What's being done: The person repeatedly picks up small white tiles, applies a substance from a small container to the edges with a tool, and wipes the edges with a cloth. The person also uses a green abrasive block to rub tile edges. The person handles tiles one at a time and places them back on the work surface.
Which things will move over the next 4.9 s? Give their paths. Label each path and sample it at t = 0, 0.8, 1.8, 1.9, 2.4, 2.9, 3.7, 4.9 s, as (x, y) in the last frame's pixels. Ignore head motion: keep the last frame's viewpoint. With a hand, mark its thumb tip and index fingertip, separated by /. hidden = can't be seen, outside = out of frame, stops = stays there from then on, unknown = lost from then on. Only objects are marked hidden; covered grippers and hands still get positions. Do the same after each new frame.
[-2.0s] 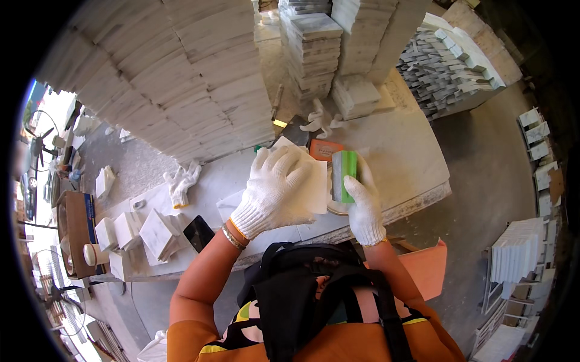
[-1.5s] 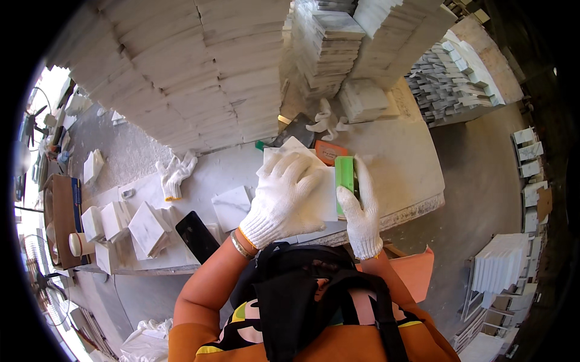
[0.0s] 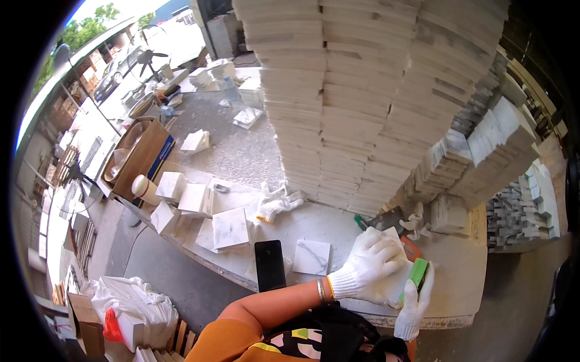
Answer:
green abrasive block: (415, 277) (418, 267) (422, 272) (420, 268) (420, 277) (413, 270) (412, 269) (435, 295)
left hand: (384, 293)/(402, 264) (388, 293)/(396, 260) (384, 291)/(393, 264) (385, 292)/(394, 263) (385, 296)/(395, 262) (380, 293)/(401, 260) (378, 294)/(399, 261) (385, 290)/(403, 250)
right hand: (413, 282)/(426, 263) (418, 273)/(427, 255) (419, 277)/(430, 257) (419, 273)/(428, 255) (418, 282)/(427, 261) (408, 277)/(424, 258) (409, 276)/(421, 260) (400, 264)/(414, 244)

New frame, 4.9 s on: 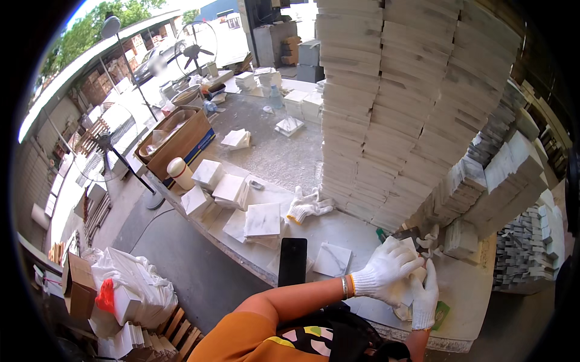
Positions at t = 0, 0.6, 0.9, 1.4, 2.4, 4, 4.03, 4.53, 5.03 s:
small white marble tile: (399, 282) (407, 285) (391, 293) (396, 293) (379, 287) (397, 278) (397, 277) (404, 264) (411, 266)
left hand: (398, 297)/(421, 260) (403, 290)/(406, 262) (394, 300)/(396, 288) (389, 303)/(401, 282) (373, 290)/(378, 276) (378, 269)/(386, 261) (378, 271)/(388, 254) (402, 265)/(405, 251) (406, 268)/(408, 258)
right hand: (415, 276)/(430, 261) (421, 285)/(431, 268) (410, 275)/(426, 257) (428, 273)/(429, 262) (423, 295)/(424, 285) (398, 288)/(411, 280) (401, 285)/(413, 278) (436, 289)/(441, 282) (413, 323)/(420, 310)

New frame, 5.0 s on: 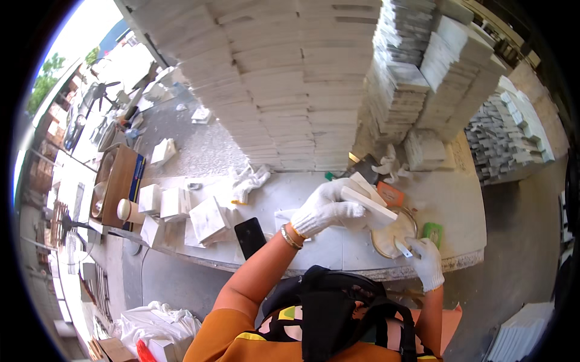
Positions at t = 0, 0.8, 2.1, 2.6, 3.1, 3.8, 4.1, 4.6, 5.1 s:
thin metal scraper blade: (403, 249) (411, 232) hidden (439, 199) (391, 198) (388, 204) (391, 205) (392, 206) (385, 207)
left hand: (363, 212)/(364, 198) (376, 214)/(378, 194) (384, 201)/(381, 187) (375, 202)/(375, 187) (369, 206)/(368, 186) stops
right hand: (409, 256)/(409, 240) (405, 235)/(408, 230) (440, 197)/(441, 180) (442, 201)/(437, 185) (404, 201)/(390, 189) (402, 212)/(388, 198) (404, 212)/(392, 198) (404, 213)/(392, 199) (398, 213)/(383, 199)

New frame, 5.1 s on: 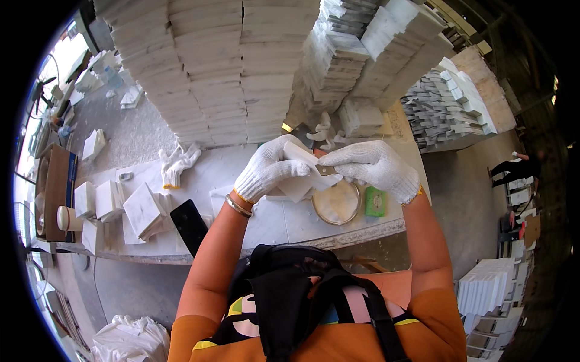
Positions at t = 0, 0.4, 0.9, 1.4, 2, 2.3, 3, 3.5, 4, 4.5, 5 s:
thin metal scraper blade: (326, 169) (330, 168) (332, 165) (339, 169) (342, 171) (326, 167) (341, 169) (343, 169) (333, 163) (327, 164) (322, 166)
right hand: (341, 174)/(323, 161) (345, 177)/(332, 161) (346, 181)/(336, 155) (349, 188)/(341, 159) (351, 194)/(344, 165) (338, 185)/(332, 155) (348, 185)/(343, 162) (348, 186)/(346, 163) (337, 178)/(335, 156) stops

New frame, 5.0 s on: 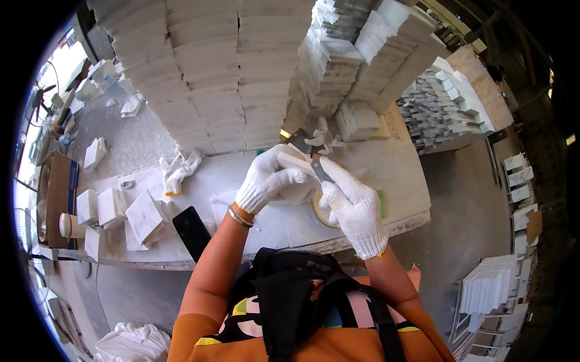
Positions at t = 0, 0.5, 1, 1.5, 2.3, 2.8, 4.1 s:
small white marble tile: (300, 170) (313, 170) (302, 177) (302, 183) (295, 187) (300, 179) (300, 180)
thin metal scraper blade: (320, 171) (315, 182) (349, 195) (337, 185) (330, 194) (356, 180) (313, 186)
left hand: (306, 178)/(302, 161) (311, 175)/(306, 158) (312, 162)/(311, 145) (307, 151)/(303, 144) (297, 169)/(288, 173) (307, 209)/(306, 162) (299, 205)/(296, 163)
right hand: (332, 185)/(328, 163) (326, 199)/(319, 171) (347, 210)/(347, 184) (334, 208)/(339, 174) (336, 214)/(336, 183) (366, 192)/(361, 178) (328, 198)/(320, 183)

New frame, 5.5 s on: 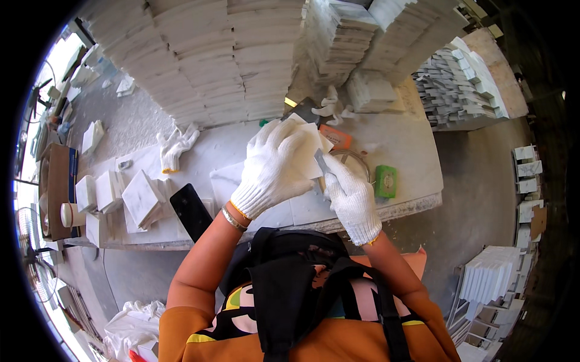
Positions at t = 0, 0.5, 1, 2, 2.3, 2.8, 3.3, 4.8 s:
thin metal scraper blade: (322, 162) (322, 160) (325, 155) (265, 188) (269, 189) (272, 186) (271, 196) (361, 187)
left hand: (306, 180)/(304, 134) (305, 174)/(303, 134) (288, 185)/(279, 129) (264, 193)/(230, 150) (236, 198)/(222, 184) (257, 198)/(250, 176) (264, 189)/(268, 183) (327, 164)/(318, 124)
right hand: (326, 176)/(323, 155) (331, 174)/(327, 154) (332, 171)/(326, 153) (280, 209)/(268, 175) (285, 213)/(274, 177) (285, 207)/(277, 172) (283, 211)/(271, 176) (355, 187)/(357, 185)

